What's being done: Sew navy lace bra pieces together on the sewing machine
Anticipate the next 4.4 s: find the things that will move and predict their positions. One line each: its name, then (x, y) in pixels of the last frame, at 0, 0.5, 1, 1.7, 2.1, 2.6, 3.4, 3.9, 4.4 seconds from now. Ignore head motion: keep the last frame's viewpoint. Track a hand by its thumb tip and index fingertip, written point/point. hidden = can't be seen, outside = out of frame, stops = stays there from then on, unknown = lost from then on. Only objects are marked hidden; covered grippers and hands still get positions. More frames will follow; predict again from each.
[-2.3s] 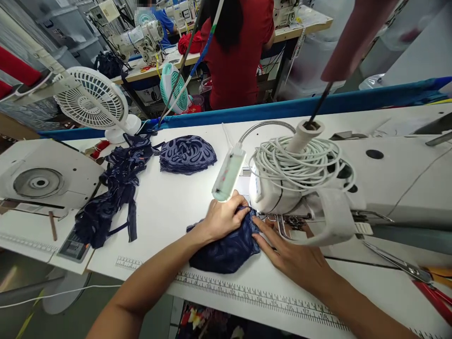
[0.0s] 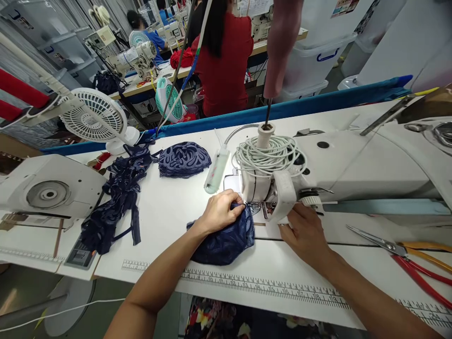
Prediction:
navy lace bra piece: (225, 240) (225, 240) (225, 236) (228, 277) (258, 314) (271, 306) (192, 205) (184, 175) (184, 175)
navy lace bra piece with straps: hidden hidden hidden hidden hidden hidden hidden (115, 184) outside
left hand: (240, 206)/(239, 208) (241, 205)/(240, 207) (238, 200)/(238, 203) (228, 236)/(228, 237) (260, 288)/(252, 270) (271, 281)/(269, 262) (180, 177)/(182, 169) (107, 180)/(103, 179) unknown
right hand: (287, 213)/(277, 221) (270, 221)/(249, 216) unknown

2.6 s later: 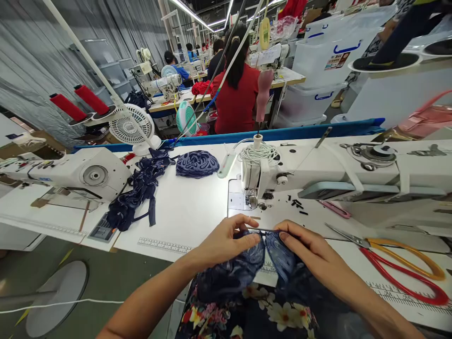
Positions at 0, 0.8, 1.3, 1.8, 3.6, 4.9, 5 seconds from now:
navy lace bra piece: (260, 264) (205, 195) (202, 168) stops
navy lace bra piece with straps: hidden hidden (143, 174) (73, 127) (250, 234) (252, 229) (253, 229)
left hand: (260, 235)/(260, 229) (200, 170)/(201, 165) (138, 170)/(134, 169) outside (255, 257)/(260, 243) (254, 253)/(255, 232) (256, 254)/(255, 234)
right hand: (279, 232)/(274, 239) (240, 224)/(238, 209) unknown

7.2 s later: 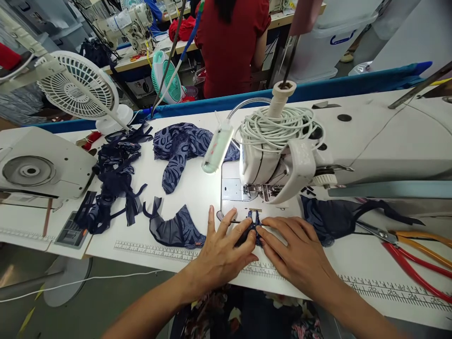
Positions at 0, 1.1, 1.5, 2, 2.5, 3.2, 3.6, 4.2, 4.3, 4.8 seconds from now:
navy lace bra piece with straps: (254, 225) (254, 225) (254, 224) (260, 234) (257, 242) (263, 256) (258, 248) (234, 256) (226, 250) (204, 248)
left hand: (256, 254)/(255, 233) (255, 252)/(257, 234) (256, 249)/(257, 231) (250, 233)/(253, 238) (257, 244)/(252, 253) (262, 257)/(254, 246) (245, 249)/(245, 252) (224, 229)/(224, 232) (215, 228)/(215, 227) (141, 219)/(149, 218)
right hand: (267, 237)/(259, 229) (266, 236)/(255, 228) (267, 237)/(257, 230) (271, 238)/(264, 219) (264, 248)/(259, 225) (264, 256)/(259, 228) (264, 248)/(257, 233) (265, 254)/(254, 248) (266, 247)/(254, 241) (235, 238)/(228, 243)

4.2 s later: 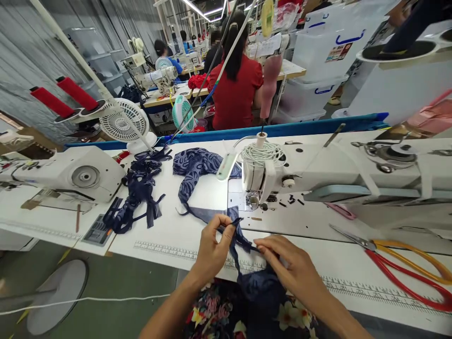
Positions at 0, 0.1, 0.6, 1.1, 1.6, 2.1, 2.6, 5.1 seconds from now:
navy lace bra piece with straps: (240, 247) (234, 240) (216, 240) (238, 251) (249, 250) (249, 251) (249, 250) (242, 257)
red and yellow handled scissors: (380, 250) (380, 250) (380, 250) (380, 250) (380, 250) (380, 250) (380, 250) (327, 265)
left hand: (232, 224)/(232, 227) (226, 222)/(225, 223) (175, 209)/(177, 212) (238, 236)/(237, 241) (249, 235)/(247, 242) (248, 236)/(248, 242) (247, 236)/(248, 242) (252, 231)/(251, 237)
right hand: (265, 248)/(256, 243) (266, 244)/(256, 238) (241, 237)/(235, 242) (281, 226)/(274, 224) (258, 239)/(259, 234) (263, 240)/(255, 234) (261, 237)/(258, 235) (310, 269)/(326, 271)

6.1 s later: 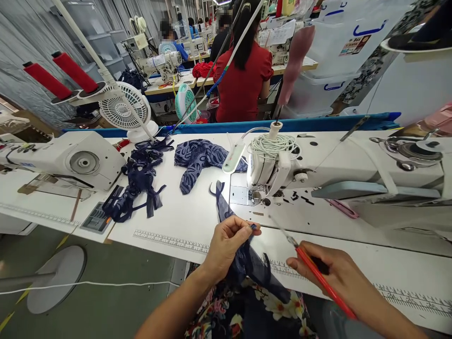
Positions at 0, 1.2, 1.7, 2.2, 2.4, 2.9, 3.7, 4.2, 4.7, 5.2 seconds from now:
navy lace bra piece with straps: (244, 252) (260, 265) (255, 261) (254, 250) (258, 251) (258, 249) (258, 247) (255, 248) (262, 248) (251, 264)
red and yellow handled scissors: (304, 256) (303, 302) (284, 303) (288, 277) (293, 280) (288, 282) (286, 276) (283, 267) (289, 285) (283, 283)
left hand: (254, 226)/(251, 232) (268, 279)/(259, 247) (257, 272)/(251, 245) (253, 263)/(248, 239) (257, 262)/(253, 241) (259, 260)/(251, 258) (255, 253)/(250, 256) (250, 248)/(246, 253) (259, 250)/(256, 252) (260, 263)/(260, 243)
right hand: (289, 264)/(309, 272) (273, 281)/(283, 284) (267, 277)/(280, 289) (263, 266)/(271, 266) (265, 265)/(275, 267) (264, 262)/(271, 264) (262, 258)/(268, 260) (290, 270)/(288, 260) (264, 272)/(273, 275) (264, 267)/(276, 270)

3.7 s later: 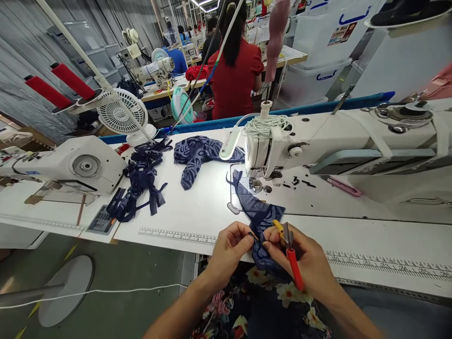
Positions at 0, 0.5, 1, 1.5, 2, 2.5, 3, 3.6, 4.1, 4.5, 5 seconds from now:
navy lace bra piece with straps: (261, 230) (258, 229) (264, 229) (255, 245) (255, 241) (251, 228) (254, 231) (254, 230) (252, 228) stops
red and yellow handled scissors: (290, 250) (289, 245) (294, 258) (289, 252) (289, 250) (275, 250) (294, 233) (292, 242) (301, 253) (305, 258) (306, 260)
left hand: (258, 233)/(254, 239) (252, 228)/(250, 236) (261, 230)/(259, 233) (263, 241)/(263, 226) (269, 244)/(262, 226) (265, 239)/(271, 230) (249, 247)/(258, 253) (267, 243)/(263, 244) (263, 245)/(261, 244) stops
right hand: (266, 239)/(272, 241) (295, 250)/(293, 241) (269, 252)/(279, 256) (267, 246)/(280, 248) (269, 242)/(277, 245) (259, 246)/(263, 244) (265, 235)/(273, 234) (265, 239)/(273, 240) (294, 261)/(303, 250) (300, 266)/(305, 261) (301, 269)/(318, 271)

